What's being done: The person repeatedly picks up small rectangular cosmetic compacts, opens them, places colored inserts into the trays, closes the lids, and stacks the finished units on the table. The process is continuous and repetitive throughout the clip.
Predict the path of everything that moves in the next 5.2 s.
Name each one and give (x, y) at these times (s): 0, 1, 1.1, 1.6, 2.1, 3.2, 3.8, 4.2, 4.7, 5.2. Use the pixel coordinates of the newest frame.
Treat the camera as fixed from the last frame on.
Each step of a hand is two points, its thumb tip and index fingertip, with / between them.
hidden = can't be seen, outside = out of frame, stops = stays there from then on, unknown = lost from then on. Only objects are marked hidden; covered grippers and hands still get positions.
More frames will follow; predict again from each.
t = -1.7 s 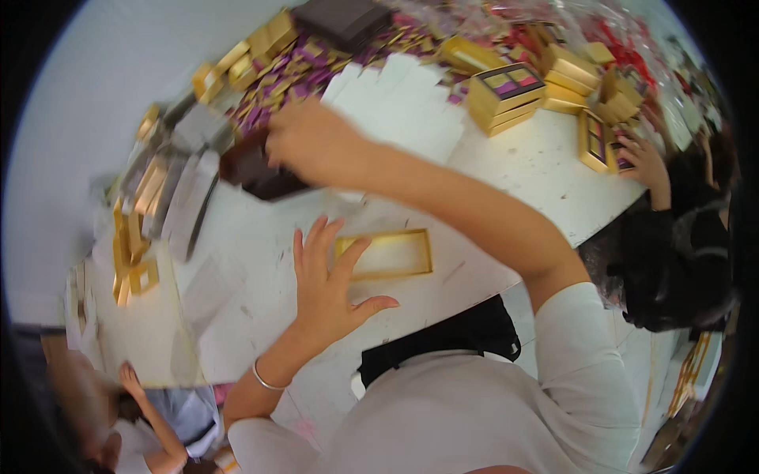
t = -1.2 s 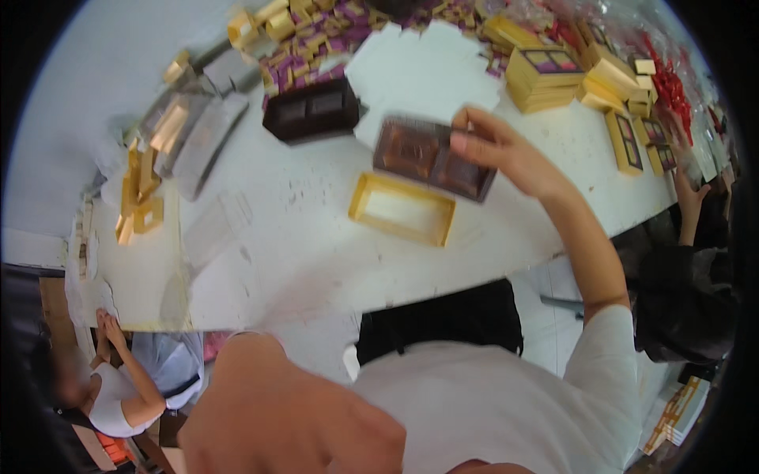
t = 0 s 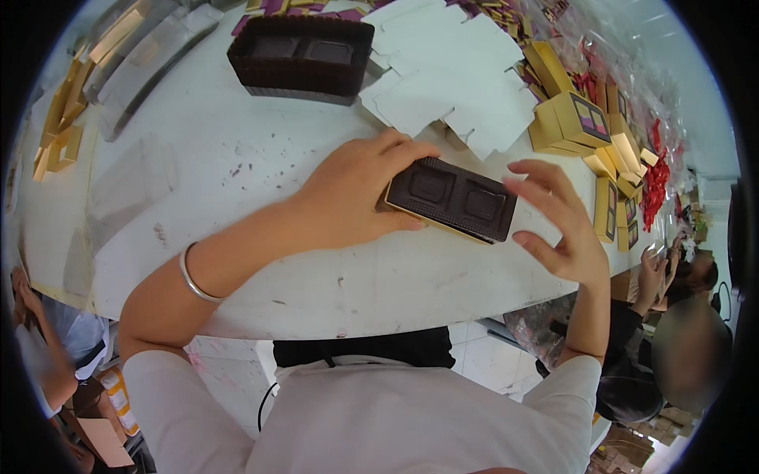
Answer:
gold box base: (446, 210) (446, 214) (448, 212) (450, 209) (432, 205) (392, 211) (423, 211) (423, 210) (437, 207) (437, 208)
brown plastic insert tray: (451, 199) (447, 212) (449, 210) (453, 207) (432, 200) (393, 207) (429, 207) (427, 206) (438, 204) (438, 205)
purple and gold chocolate square: hidden hidden hidden outside (461, 192) (410, 199) (402, 202) (403, 200) (417, 201) (416, 202)
left hand: (406, 223)/(433, 157) (414, 239)/(428, 178) (416, 235)/(428, 178) (420, 236)/(432, 170) (414, 232)/(426, 167) (400, 233)/(411, 170) (390, 240)/(403, 171) (384, 232)/(400, 167) (410, 235)/(425, 166) (409, 234)/(426, 171)
right hand: (516, 224)/(504, 183) (475, 41)/(472, 21) (416, 3)/outside outside (475, 208)/(474, 172) (418, 204)/(423, 201) (567, 106)/(568, 100) (628, 76)/(620, 71) (473, 217)/(483, 188) (469, 219)/(465, 200)

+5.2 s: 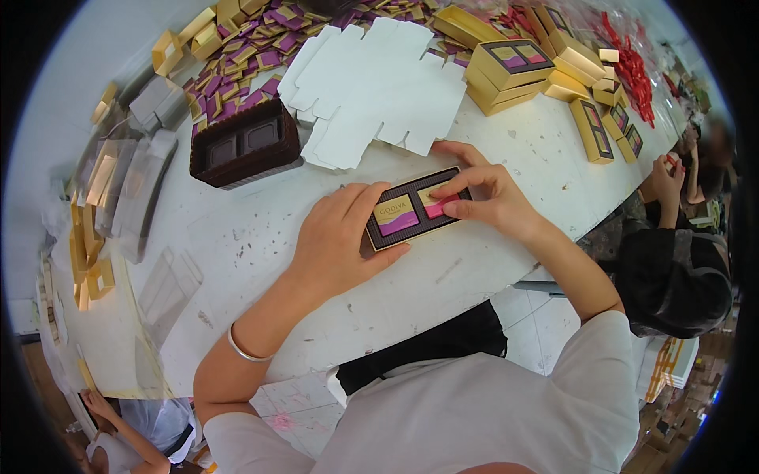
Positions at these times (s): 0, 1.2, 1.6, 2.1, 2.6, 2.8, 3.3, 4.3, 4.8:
gold box base: (416, 211) (564, 148) stops
gold box base: (100, 277) (101, 278) (93, 291) (414, 231) (389, 237) (447, 235) (447, 228) (446, 237) (449, 238)
brown plastic insert tray: (416, 207) (568, 144) stops
brown plastic insert tray: hidden hidden hidden (215, 83) (440, 229) (440, 226) (447, 223) (439, 238) (447, 239)
purple and gold chocolate square: (395, 214) (559, 132) stops
pink and gold chocolate square: (436, 199) (581, 156) stops
left hand: (398, 245)/(385, 187) (113, 279)/(99, 273) (108, 296)/(97, 298) (415, 284)/(414, 252) (355, 267)/(348, 181) (408, 259)/(411, 183) (413, 264)/(420, 192) (408, 274)/(412, 204) (411, 273)/(418, 204)
right hand: (445, 209)/(432, 195) (334, 162)/(311, 139) (270, 154)/(272, 152) (260, 97)/(271, 90) (442, 205)/(448, 192) (445, 209)/(458, 192) (522, 236)/(501, 224) (520, 209)/(511, 160) (358, 22)/(357, 18)

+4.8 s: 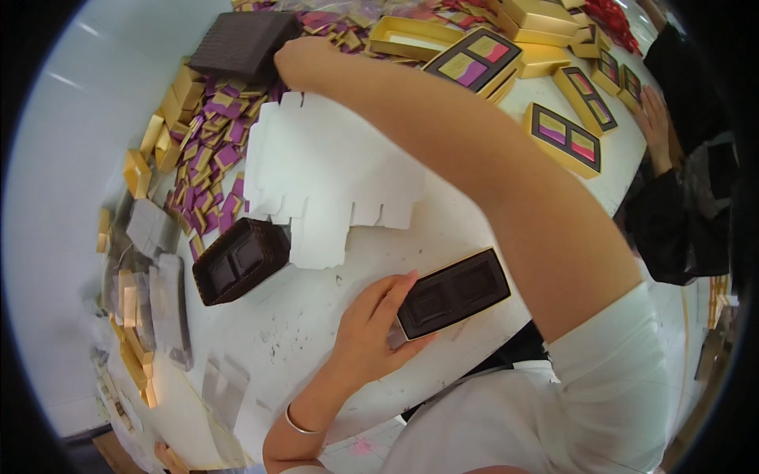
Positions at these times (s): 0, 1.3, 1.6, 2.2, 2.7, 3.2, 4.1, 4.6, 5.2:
gold box base: (453, 296) (412, 308) (440, 289) (436, 295) (443, 287) (444, 290) (557, 165) (567, 175) (567, 175)
gold box base: hidden (192, 406) (192, 406) (192, 406) (192, 406) (192, 406) (192, 406) (192, 406) (166, 384)
brown plastic insert tray: (566, 137) (566, 137) (566, 137) (566, 137) (566, 137) (566, 137) (559, 161) (570, 170) (570, 170)
brown plastic insert tray: (453, 294) (414, 304) (442, 286) (437, 292) (443, 285) (443, 288) (560, 162) (570, 170) (570, 170)
purple and gold chocolate square: hidden (425, 312) (412, 298) (408, 307) (421, 295) (424, 296) (540, 154) (549, 160) (549, 160)
pink and gold chocolate square: hidden hidden hidden hidden (467, 267) (462, 271) (577, 170) (582, 174) (582, 174)
left hand: (427, 331)/(413, 274) (416, 326)/(384, 271) (415, 324)/(394, 268) (416, 333)/(388, 279) (428, 325)/(405, 268) (428, 322)/(407, 269) (428, 330)/(418, 285) (250, 335)/(227, 329) (191, 389)/(156, 380)
right hand: (296, 76)/(294, 70) (427, 299)/(427, 295) (484, 2)/outside outside (474, 296)/(463, 285) (479, 283)/(472, 277) (567, 190)/(577, 163) (498, 256)/(490, 241) (342, 277)/(299, 261)

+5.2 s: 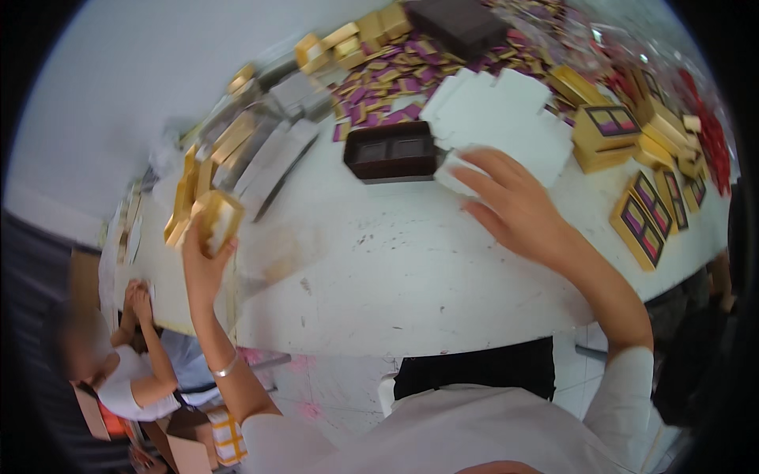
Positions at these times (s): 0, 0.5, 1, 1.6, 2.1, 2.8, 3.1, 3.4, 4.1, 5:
gold box base: (217, 223) (433, 273) (474, 256) (513, 278) (500, 282) (506, 245) (509, 248) (511, 247) (500, 259) (496, 263)
brown plastic insert tray: hidden (372, 142) (538, 252) (518, 273) (503, 279) (508, 241) (510, 243) (512, 242) (502, 255) (499, 260)
purple and gold chocolate square: hidden hidden hidden hidden hidden hidden hidden hidden (496, 257) (477, 259)
left hand: (237, 241)/(206, 216) (403, 319)/(404, 234) (460, 286)/(462, 210) (475, 299)/(492, 245) (470, 305)/(495, 253) (483, 283)/(483, 219) (486, 282)/(487, 222) (489, 280)/(489, 221) (486, 288)/(492, 220) (467, 292)/(473, 230)
right hand: (471, 206)/(457, 170) (401, 161)/(401, 156) (539, 215)/(548, 238) (553, 300)/(534, 277) (543, 296)/(528, 276) (537, 90)/(538, 81) (486, 61)/(492, 59) (501, 54)/(498, 54) (511, 282)/(502, 264) (556, 186)/(547, 160)

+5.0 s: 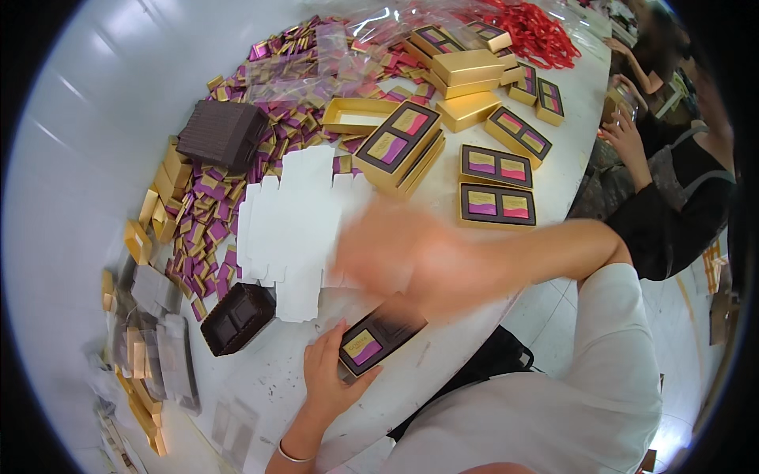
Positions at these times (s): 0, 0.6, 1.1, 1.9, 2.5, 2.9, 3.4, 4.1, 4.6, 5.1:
gold box base: (381, 338) (386, 338) (384, 331) (383, 325) (418, 354) (487, 167) (506, 178) stops
gold box base: hidden hidden hidden (212, 456) (212, 456) (212, 456) (212, 456) (324, 405) (379, 357) (371, 344)
brown plastic insert tray: (381, 335) (385, 335) (383, 327) (382, 324) (419, 352) (488, 161) (509, 173) stops
brown plastic insert tray: hidden hidden hidden hidden hidden hidden hidden (236, 319) (210, 314) (357, 325)
purple and gold chocolate square: (362, 347) (366, 350) (363, 343) (368, 338) (404, 359) (476, 159) (493, 168) stops
pink and gold chocolate square: hidden hidden (404, 42) (401, 302) (436, 339) (481, 272) (528, 182) stops
left hand: (379, 367)/(344, 324) (383, 370)/(346, 325) (379, 364)/(344, 320) (382, 357)/(350, 314) (403, 386)/(387, 343) (354, 406)/(320, 377) (205, 426)/(170, 423) (356, 374)/(329, 336) (353, 359)/(322, 322) (342, 360)/(284, 316)
right hand: (367, 282)/(338, 278) (383, 95)/(371, 87) (414, 63)/(404, 60) (401, 304)/(395, 284) (436, 370)/(419, 341) (504, 182)/(499, 145) (438, 291)/(422, 274) (268, 310)/(255, 296) (247, 317)/(248, 304) (334, 303)/(366, 287)

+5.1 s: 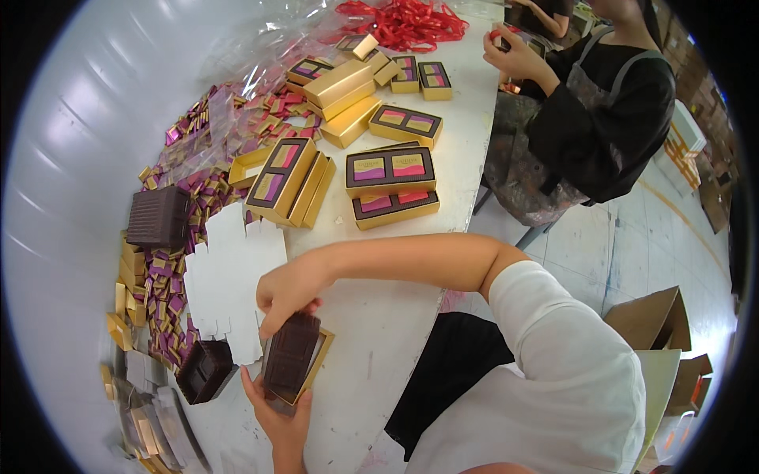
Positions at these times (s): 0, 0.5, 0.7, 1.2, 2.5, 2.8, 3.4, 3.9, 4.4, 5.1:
gold box base: (302, 367) (297, 372) (298, 369) (290, 364) (255, 410) (256, 414) (315, 382) (298, 363) (298, 351) (286, 327)
brown plastic insert tray: (291, 354) (284, 370) (296, 357) (294, 369) (318, 370) (317, 371) (329, 367) (342, 327) (338, 338) (344, 315)
purple and gold chocolate square: hidden hidden hidden hidden hidden hidden hidden (329, 321) (338, 335) (330, 335)
left hand: (309, 393)/(245, 366) (306, 395)/(252, 367) (304, 398)/(244, 373) (309, 397)/(261, 367) (337, 396)/(297, 360) (338, 396)/(298, 360) (332, 396)/(292, 364) (360, 352)/(306, 316) (360, 345)/(293, 306) (365, 348)/(303, 308)
right hand: (265, 340)/(294, 319) (315, 366)/(275, 359) (319, 353)/(297, 344) (325, 363)/(292, 359) (305, 330)/(272, 306) (205, 285)/(189, 274) (158, 283)/(155, 277) (334, 318)/(324, 312) (337, 336)/(323, 339) (359, 332)/(343, 323)

